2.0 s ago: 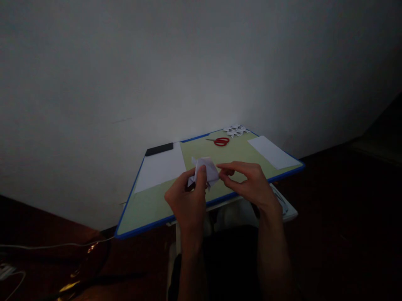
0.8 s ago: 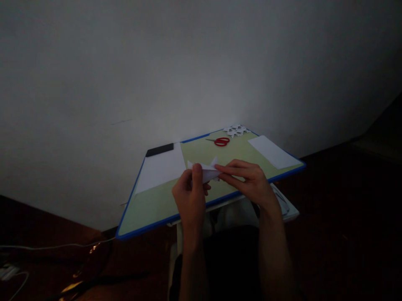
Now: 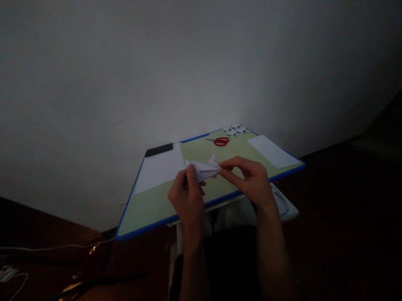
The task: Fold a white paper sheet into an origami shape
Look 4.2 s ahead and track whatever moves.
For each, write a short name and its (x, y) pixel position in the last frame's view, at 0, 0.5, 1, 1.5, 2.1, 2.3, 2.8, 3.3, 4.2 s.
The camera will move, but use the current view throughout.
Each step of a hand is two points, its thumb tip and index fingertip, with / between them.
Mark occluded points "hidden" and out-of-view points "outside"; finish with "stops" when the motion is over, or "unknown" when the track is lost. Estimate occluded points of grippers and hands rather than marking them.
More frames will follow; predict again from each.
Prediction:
white folded origami paper: (205, 170) (212, 165) (223, 173) (222, 175) (220, 173) (220, 174) (222, 176) (223, 176) (227, 170)
left hand: (192, 165)/(200, 175) (204, 167)/(196, 165) (218, 175)/(217, 174) (221, 177)/(219, 167) (218, 177)/(216, 164) (220, 178)/(218, 164) (219, 178)/(222, 167) (221, 178)/(223, 166) (227, 180)/(220, 175)
right hand: (219, 171)/(218, 166) (224, 156)/(222, 153) (224, 160)/(224, 158) (222, 166)/(221, 160) (221, 168)/(220, 163) (220, 169)/(219, 164) (220, 170)/(224, 165) (222, 167)/(227, 161) (229, 156)/(230, 153)

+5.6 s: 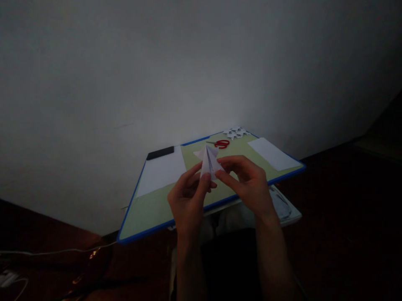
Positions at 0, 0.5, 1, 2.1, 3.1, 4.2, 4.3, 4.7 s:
white folded origami paper: (209, 163) (210, 161) (209, 164) (214, 169) (209, 173) (206, 181) stops
left hand: (210, 175)/(203, 164) (211, 175)/(203, 163) (211, 175)/(204, 172) (213, 182)/(211, 180) (203, 175)/(204, 178) (195, 175)/(191, 171) (199, 176)/(195, 168) (207, 182)/(197, 166)
right hand: (216, 173)/(218, 163) (215, 173)/(217, 161) (214, 174)/(218, 165) (214, 177)/(219, 181) (209, 181)/(214, 186) (207, 188)/(213, 192) (207, 189)/(213, 194) (206, 191)/(212, 195)

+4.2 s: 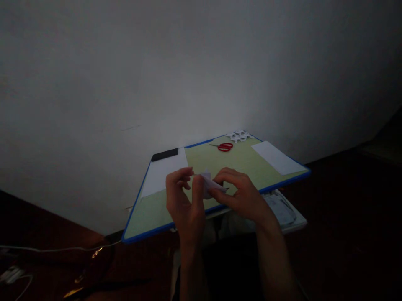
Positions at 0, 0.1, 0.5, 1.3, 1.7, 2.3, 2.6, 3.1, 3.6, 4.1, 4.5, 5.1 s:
white folded origami paper: (209, 183) (210, 183) (209, 184) (209, 186) (208, 181) (208, 185) (209, 186) (206, 186) (205, 184) (210, 168) (208, 166) (206, 171)
left hand: (198, 177)/(194, 172) (202, 178)/(198, 170) (210, 183)/(200, 167) (212, 191)/(207, 170) (207, 181)/(210, 173) (203, 178)/(209, 177) (203, 180)/(206, 178) (191, 179)/(204, 176) (196, 176)/(203, 176) (209, 180)/(207, 183) (209, 179)/(207, 181) (208, 183)/(206, 187)
right hand: (209, 190)/(215, 194) (209, 191)/(215, 196) (209, 193)/(214, 197) (210, 196)/(215, 197) (207, 190)/(213, 193) (205, 191)/(213, 198) (206, 195)/(213, 198) (204, 194)/(212, 199) (202, 193)/(208, 200) (212, 176)/(213, 182) (214, 177)/(214, 182) (214, 181)/(214, 189)

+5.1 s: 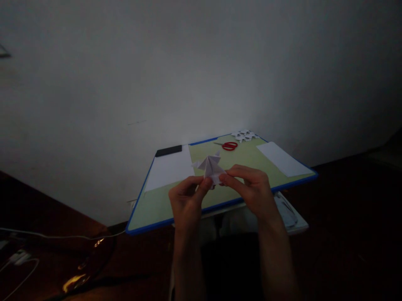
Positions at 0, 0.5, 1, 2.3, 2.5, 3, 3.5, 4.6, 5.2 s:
white folded origami paper: (212, 167) (208, 165) (213, 161) (216, 175) (216, 176) (215, 176) (213, 177) (209, 177) (216, 174)
left hand: (213, 179)/(211, 183) (206, 171)/(207, 178) (212, 174)/(208, 172) (210, 174)/(199, 166) (212, 174)/(201, 166) (210, 173)/(200, 168) (210, 174)/(199, 168) (205, 172)/(198, 171) (213, 176)/(212, 171)
right hand: (219, 177)/(219, 185) (218, 175)/(219, 180) (221, 172)/(226, 166) (218, 188)/(216, 187) (216, 187)/(217, 190) (214, 183)/(217, 186) (213, 182)/(217, 187) (213, 185)/(208, 181) (219, 182)/(214, 179)

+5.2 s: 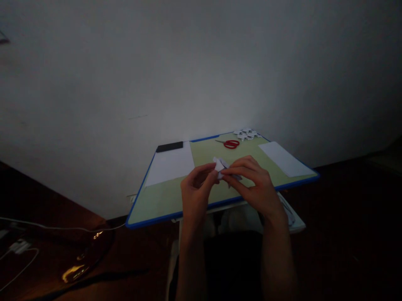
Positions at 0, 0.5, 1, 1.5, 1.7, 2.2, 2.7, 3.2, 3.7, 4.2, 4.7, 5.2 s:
left hand: (218, 171)/(216, 166) (223, 173)/(218, 165) (224, 175)/(222, 167) (222, 176)/(221, 168) (222, 177)/(221, 168) (223, 175)/(220, 168) (232, 174)/(218, 158) (229, 172)/(218, 159) (231, 173)/(219, 158) (232, 173)/(216, 156) (227, 172)/(211, 153) (225, 172)/(210, 159)
right hand: (224, 177)/(219, 174) (227, 176)/(220, 174) (228, 171)/(225, 170) (226, 172)/(222, 171) (226, 174)/(222, 173) (225, 172)/(221, 172) (234, 166)/(231, 166) (233, 170)/(232, 158) (233, 171)/(230, 161) (231, 173)/(227, 162) (228, 172)/(225, 161) (227, 175)/(224, 164)

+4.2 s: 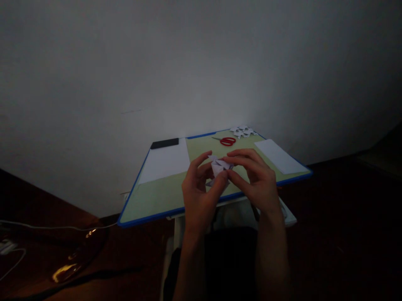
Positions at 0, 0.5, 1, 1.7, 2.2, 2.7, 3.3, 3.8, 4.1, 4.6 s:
left hand: (228, 172)/(212, 154) (223, 171)/(208, 151) (221, 170)/(206, 157) (221, 171)/(207, 157) (220, 170)/(209, 153) (224, 174)/(211, 156) (223, 172)/(223, 162) (221, 172)/(225, 163) (221, 173)/(225, 163) (223, 173)/(229, 164)

